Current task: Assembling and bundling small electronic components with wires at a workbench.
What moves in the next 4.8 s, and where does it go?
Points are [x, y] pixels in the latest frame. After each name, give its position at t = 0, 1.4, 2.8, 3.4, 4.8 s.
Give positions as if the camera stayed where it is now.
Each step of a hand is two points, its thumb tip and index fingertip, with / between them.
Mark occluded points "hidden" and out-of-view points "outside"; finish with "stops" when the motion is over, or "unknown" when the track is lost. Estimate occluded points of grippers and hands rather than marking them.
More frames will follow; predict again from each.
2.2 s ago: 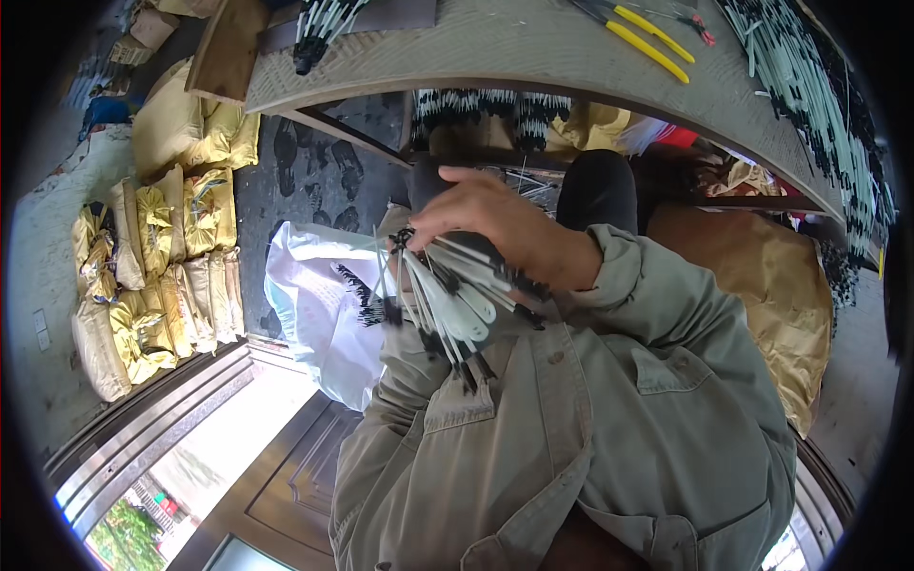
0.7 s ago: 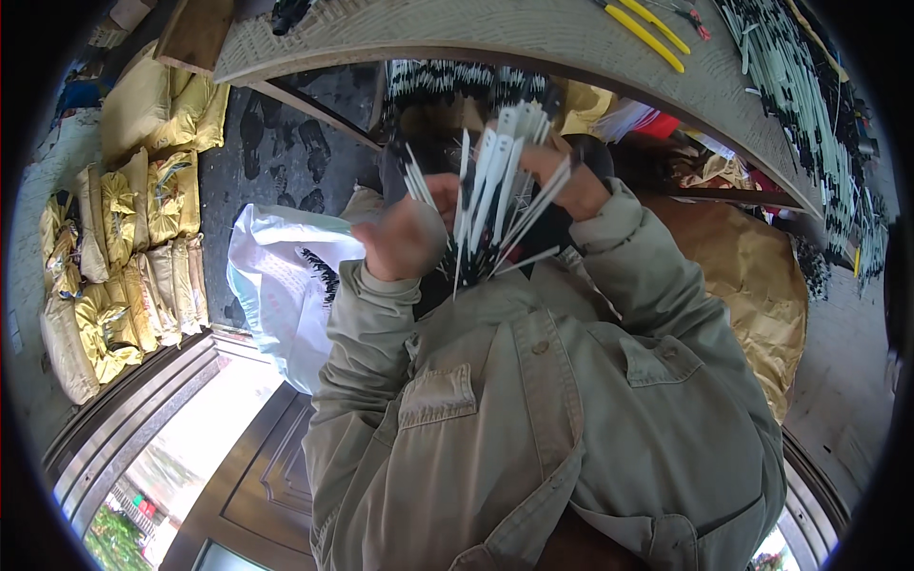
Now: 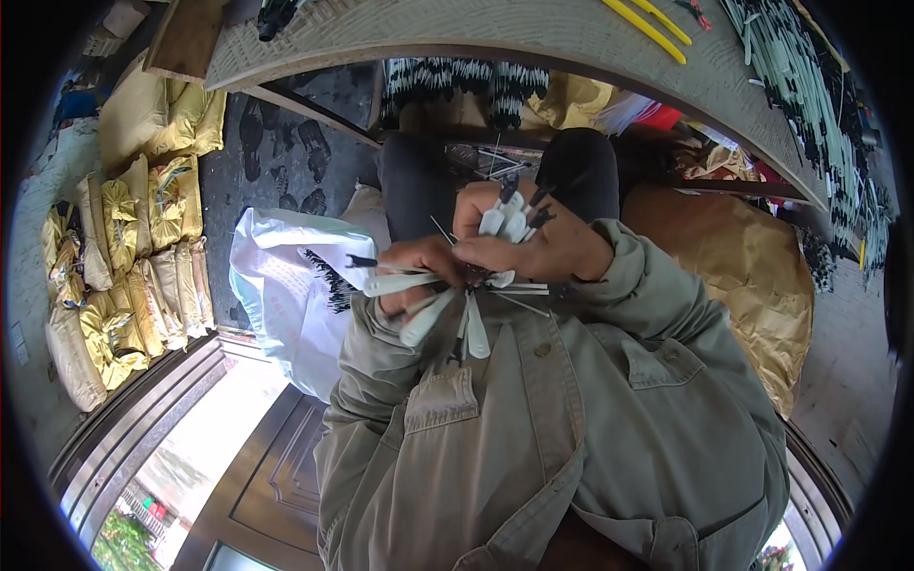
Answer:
white umbrella rib assembly with black joints: [471, 278] [470, 280] [436, 246] [485, 285] [510, 290]
black plastic hub: hidden hidden outside [495, 269] [514, 279]
left hand: [434, 300]/[456, 282] [469, 308]/[464, 297] [424, 259]/[436, 241] [483, 300]/[497, 260] [502, 308]/[489, 291]
right hand: [465, 250]/[477, 244] [480, 244]/[488, 249] outside [528, 241]/[483, 195] [530, 273]/[522, 261]

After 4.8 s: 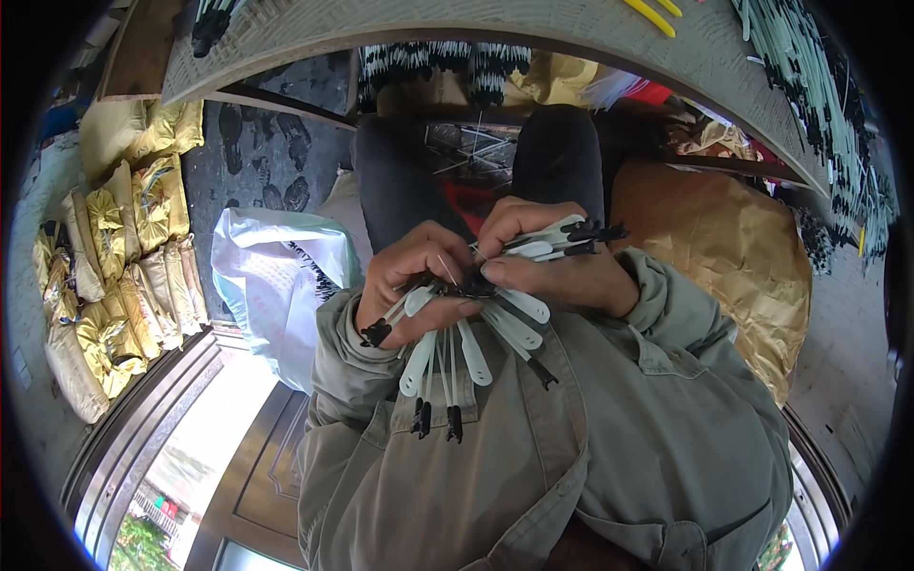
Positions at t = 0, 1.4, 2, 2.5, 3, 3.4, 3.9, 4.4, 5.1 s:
white umbrella rib assembly with black joints: [476, 293] [483, 315] [485, 325] [484, 317] [468, 284] [465, 233] [441, 236] [476, 234] [449, 260]
black plastic hub: [478, 283] [490, 308] [492, 323] [489, 314] [468, 284] [469, 229] [444, 237] [483, 240] [451, 257]
left hand: [470, 310]/[455, 294] [457, 326]/[467, 293] [466, 336]/[470, 304] [456, 304]/[456, 298] [444, 271]/[456, 229] [290, 225]/[285, 199] [431, 270]/[402, 239] [459, 252]/[462, 220] [470, 280]/[446, 229]
right hand: [496, 276]/[487, 262] [506, 331]/[494, 286] [513, 343]/[501, 312] [505, 334]/[489, 283] [486, 313]/[453, 238] [476, 251]/[467, 177] [445, 262]/[440, 206] [478, 274]/[487, 185] [549, 314]/[495, 189]

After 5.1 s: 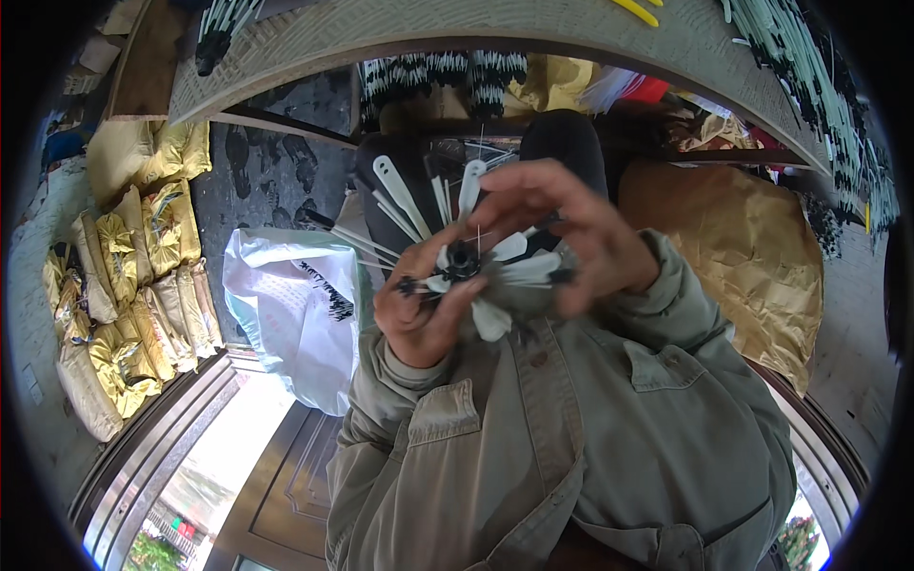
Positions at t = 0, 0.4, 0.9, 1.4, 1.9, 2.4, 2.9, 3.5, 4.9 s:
white umbrella rib assembly with black joints: [457, 260] [459, 306] [466, 313] [475, 309] [427, 233] [432, 248] [447, 270] [451, 285] [465, 296]
black plastic hub: [460, 260] [456, 307] [465, 316] [476, 309] [422, 241] [425, 255] [445, 272] [450, 287] [463, 296]
yellow-handled pliers: [637, 10] [637, 10] [637, 10] [637, 10] [637, 10] outside [558, 209] [533, 246] [553, 277]
left hand: [479, 282]/[453, 231] [484, 333]/[473, 283] [501, 328]/[477, 289] [511, 319]/[488, 280] [455, 238]/[442, 225] [461, 262]/[449, 224] [493, 300]/[476, 246] [504, 311]/[481, 253] [509, 318]/[493, 245]
right hand: [559, 305]/[497, 185] [490, 283]/[475, 293] [492, 317]/[488, 291] [483, 305]/[497, 278] [545, 98]/[553, 82] [616, 49]/[610, 44] [547, 187]/[535, 176] [563, 236]/[562, 219] [592, 306]/[580, 282]

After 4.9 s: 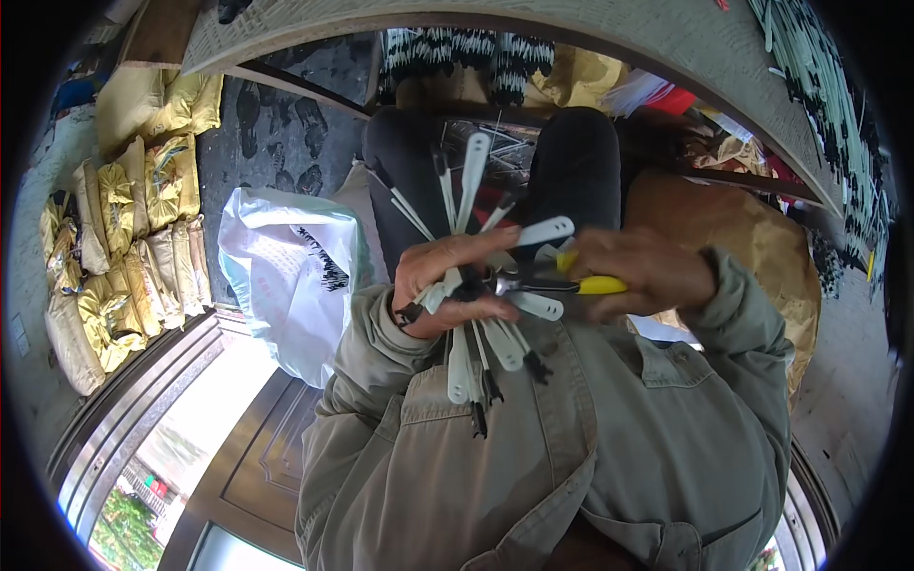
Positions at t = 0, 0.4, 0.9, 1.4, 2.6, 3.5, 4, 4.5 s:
white umbrella rib assembly with black joints: [468, 283] [475, 274] [471, 274] [471, 262] [246, 191] hidden hidden hidden
black plastic hub: [467, 283] [474, 274] [472, 272] [470, 264] hidden hidden hidden hidden
yellow-handled pliers: [564, 276] [561, 266] [554, 261] [550, 241] [649, 46] [684, 0] [719, 25] [719, 25]
left hand: [511, 311]/[505, 234] [517, 315]/[518, 243] [519, 312]/[505, 244] [525, 293]/[494, 228] [204, 202]/[218, 173] unknown
right hand: [594, 309]/[585, 283] [593, 269]/[582, 225] [581, 284]/[561, 253] [569, 246]/[580, 233] [665, 89]/[689, 72] [695, 49]/[718, 42] [829, 69]/[827, 70] [817, 62]/[823, 64]

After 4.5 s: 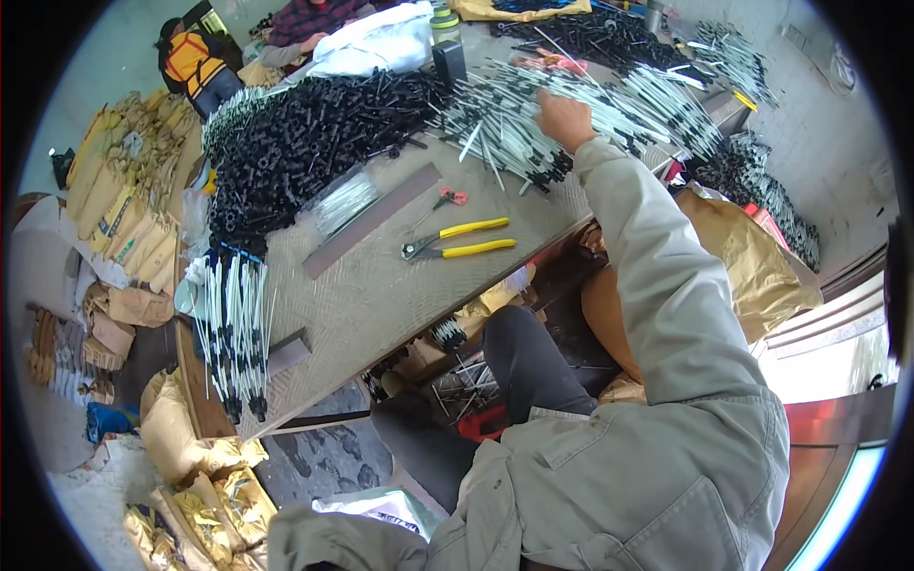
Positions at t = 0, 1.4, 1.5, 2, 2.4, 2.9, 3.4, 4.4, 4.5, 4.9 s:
bunch of loose white ribs with black tips: hidden [526, 106] [517, 55] [423, 317] [366, 400] [407, 398] [446, 353] [432, 363] [432, 362] [462, 370]
left hand: outside [497, 400]/[502, 395] [496, 401]/[502, 395] [414, 324]/[390, 306] [318, 412]/[339, 397] [374, 392]/[387, 373] [415, 334]/[440, 311] [399, 347]/[401, 328] [407, 347]/[408, 324] [455, 357]/[475, 344]
right hand: [543, 110]/[547, 102] [525, 87]/[524, 86] [531, 62]/[539, 61] [464, 360]/[445, 335] [498, 152]/[505, 153] [538, 156]/[542, 153] [518, 368]/[514, 374] [547, 114]/[554, 90] [559, 107]/[560, 95] [523, 97]/[529, 89]

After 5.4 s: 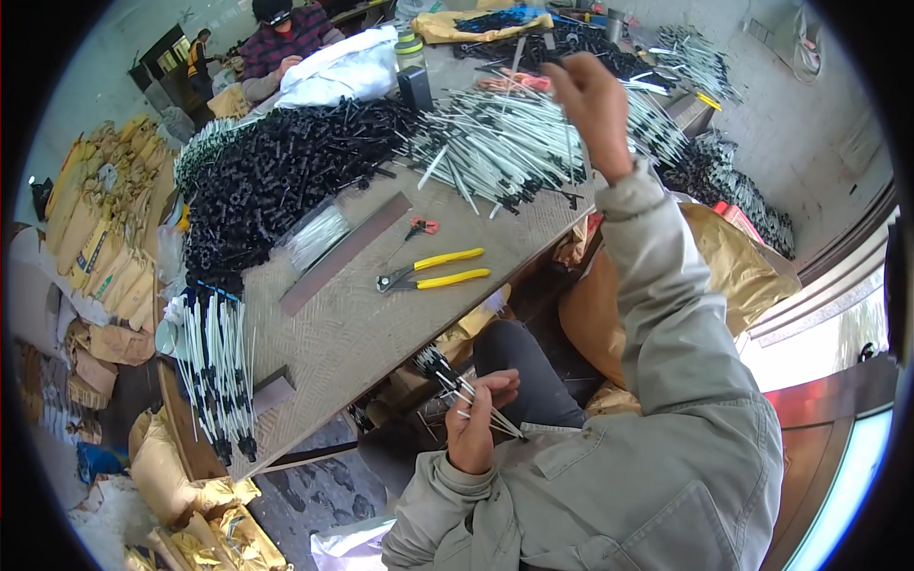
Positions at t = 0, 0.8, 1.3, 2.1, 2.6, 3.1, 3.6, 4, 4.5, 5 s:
bunch of loose white ribs with black tips: [468, 397] [423, 370] [406, 379] [434, 405] [435, 396] [362, 382] [395, 405] [424, 403] [439, 405] [450, 405]
single white rib with black joints: hidden hidden hidden hidden hidden hidden hidden hidden [527, 73] [549, 66]
left hand: [481, 389]/[505, 382] [422, 353]/[432, 333] [386, 364]/[396, 331] [388, 383]/[408, 370] [402, 370]/[420, 347] [334, 358]/[340, 346] [343, 385]/[343, 365] [392, 386]/[412, 378] [411, 379]/[434, 376] [421, 378]/[442, 377]
right hand: [551, 70]/[563, 72] [470, 361]/[479, 345] [512, 317]/[511, 307] [513, 130]/[523, 131] [495, 275]/[500, 276] [469, 397]/[466, 389] [543, 130]/[546, 124] [521, 110]/[524, 105] [533, 77]/[534, 73] [572, 96]/[581, 96]

